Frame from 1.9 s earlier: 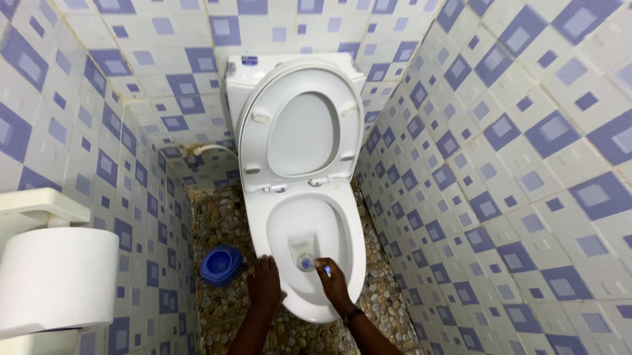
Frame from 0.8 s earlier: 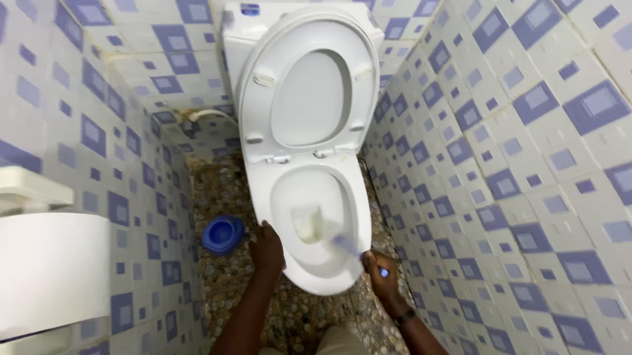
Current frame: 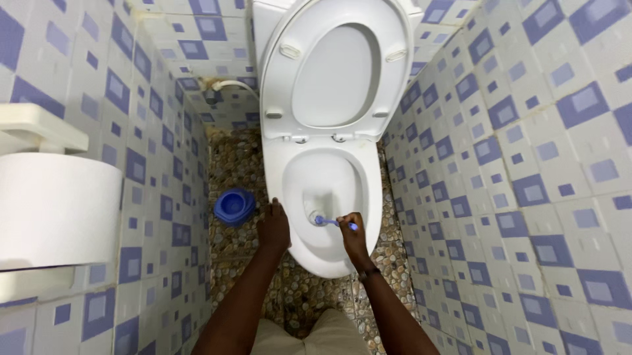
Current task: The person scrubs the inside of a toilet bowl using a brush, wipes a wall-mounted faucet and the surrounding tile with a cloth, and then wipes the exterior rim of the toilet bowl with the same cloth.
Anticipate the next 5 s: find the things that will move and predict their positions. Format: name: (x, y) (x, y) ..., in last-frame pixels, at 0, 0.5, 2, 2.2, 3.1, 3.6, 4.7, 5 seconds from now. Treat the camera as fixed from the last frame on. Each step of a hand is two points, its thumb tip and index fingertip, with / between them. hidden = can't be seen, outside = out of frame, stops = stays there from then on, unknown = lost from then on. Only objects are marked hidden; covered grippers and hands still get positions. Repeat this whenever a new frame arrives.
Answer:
blue toilet brush: (332, 222) (360, 217) (333, 210) (356, 199) (326, 214) (319, 223) (335, 185) (323, 191)
right hand: (340, 217)/(344, 223) (369, 209)/(367, 224) (344, 196)/(337, 197) (379, 186)/(369, 196) (343, 225)/(342, 223) (316, 226)/(319, 230) (335, 213)/(329, 211) (326, 219)/(320, 217)

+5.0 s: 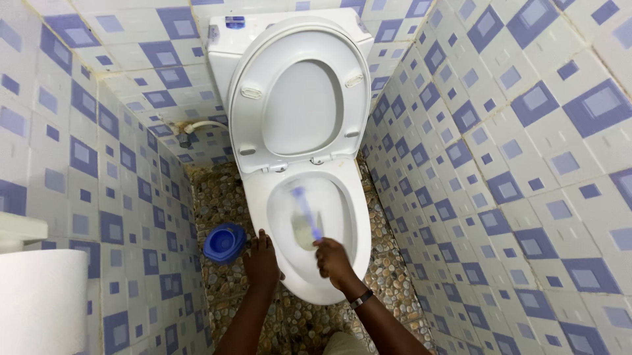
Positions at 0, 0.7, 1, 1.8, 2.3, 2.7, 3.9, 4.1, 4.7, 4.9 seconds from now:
blue toilet brush: (310, 219) (319, 239) (318, 244) (331, 269) (334, 262) (312, 243) (318, 239) (318, 232) (337, 271) (338, 270)
right hand: (317, 246)/(311, 245) (334, 263)/(335, 262) (327, 253)/(329, 255) (356, 280)/(348, 272) (355, 272)/(355, 272) (317, 254)/(320, 257) (321, 241)/(325, 244) (322, 236)/(328, 239) (367, 300)/(363, 289) (364, 304)/(360, 291)

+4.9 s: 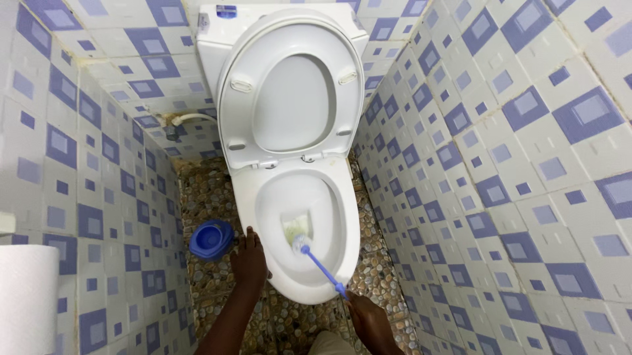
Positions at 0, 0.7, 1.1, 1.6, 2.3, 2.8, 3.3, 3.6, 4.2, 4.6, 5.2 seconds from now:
blue toilet brush: (325, 270) (326, 265) (301, 240) (213, 240) (206, 238) stops
left hand: (268, 276)/(253, 233) (268, 278)/(254, 236) (270, 272)/(251, 241) (278, 276)/(257, 253) (274, 281)/(255, 249) (276, 285)/(255, 248) (268, 273)/(251, 244) (255, 277)/(229, 253) (256, 292)/(254, 272) (308, 325)/(314, 297) outside/(414, 338)
right hand: (350, 305)/(347, 291) (351, 290)/(349, 280) (346, 278)/(343, 272) (229, 237)/(229, 236) (265, 255)/(258, 243) (323, 304)/(341, 276) (316, 308)/(339, 274) (295, 306)/(323, 281) (271, 308)/(267, 302) (316, 335)/(313, 331) outside

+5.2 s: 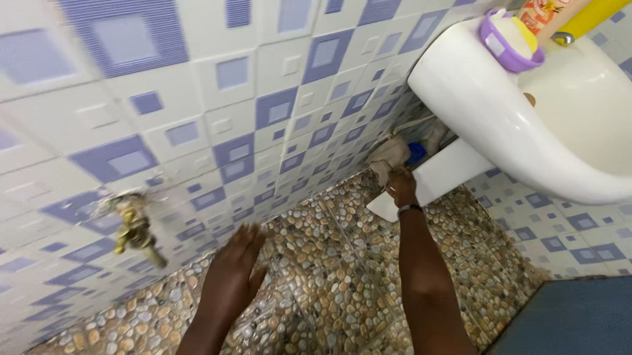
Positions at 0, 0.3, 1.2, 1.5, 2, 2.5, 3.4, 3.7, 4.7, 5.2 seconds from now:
beige striped cloth: (388, 158) (440, 160) (331, 232) (251, 220) (225, 270) (180, 181) (236, 199) (242, 203) (245, 203) (233, 194)
brass faucet handle: (124, 235) (124, 235) (124, 235) (124, 235) (124, 235) (172, 107) (218, 111) (220, 112) (231, 115) (236, 116)
left hand: (267, 268)/(263, 233) (242, 272)/(251, 247) (303, 272)/(300, 214) (278, 232)/(274, 221) (247, 212)/(243, 221) (233, 172)/(258, 170) (233, 178)/(248, 182) (235, 180)/(247, 184) (232, 180)/(246, 184) (249, 195)/(246, 187)
right hand: (398, 167)/(392, 160) (449, 167)/(447, 171) (347, 240)/(353, 242) (303, 206)/(303, 192) (289, 171)/(293, 173) (211, 114)/(250, 111) (235, 121)/(222, 117) (243, 120)/(228, 106) (214, 119)/(199, 112) (272, 214)/(273, 207)

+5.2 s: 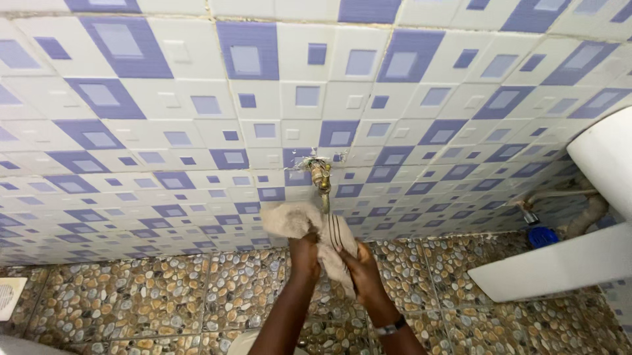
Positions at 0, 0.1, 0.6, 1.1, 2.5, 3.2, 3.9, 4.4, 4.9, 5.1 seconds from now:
left hand: (320, 232)/(316, 224) (318, 233)/(318, 225) (314, 235)/(294, 221) (307, 222)/(322, 225) (313, 237)/(324, 239) (307, 230)/(310, 231) (313, 229)/(314, 224) (308, 237)/(310, 232) (308, 229)/(323, 231) (307, 224)/(314, 225)
right hand: (341, 249)/(340, 242) (343, 240)/(345, 232) (341, 232)/(340, 213) (331, 235)/(333, 218) (314, 242)/(312, 224) (322, 248)/(320, 230) (324, 239)/(322, 215) (326, 241)/(322, 219) (361, 187)/(354, 174) (355, 183)/(349, 163)

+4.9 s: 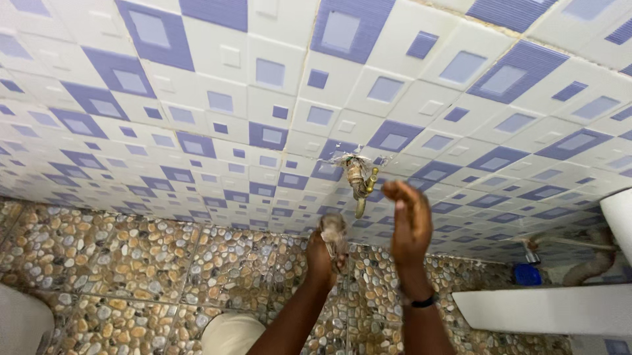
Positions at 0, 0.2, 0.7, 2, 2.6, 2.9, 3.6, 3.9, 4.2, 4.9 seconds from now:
beige striped cloth: (335, 237) (329, 228) (328, 239) (334, 224) (346, 234) (347, 233) (312, 233) (303, 249) (322, 255) (288, 242)
brass faucet handle: (372, 179) (372, 179) (372, 179) (373, 188) (371, 185) (413, 180) hidden hidden hidden hidden
left hand: (320, 226)/(332, 230) (320, 221)/(324, 222) (314, 225)/(329, 228) (345, 236)/(322, 214) (337, 219)/(337, 220) (337, 218)/(330, 220) (305, 234)/(304, 232) (303, 254)/(299, 255) (319, 275)/(311, 272) (268, 264)/(266, 266)
right hand: (401, 199)/(396, 184) (402, 196)/(399, 173) (336, 230)/(333, 212) (355, 194)/(387, 189) (371, 162)/(378, 200) (376, 228)/(372, 232) (310, 236)/(313, 229) (303, 241)/(305, 236) (323, 243)/(321, 237) (311, 219)/(291, 220)

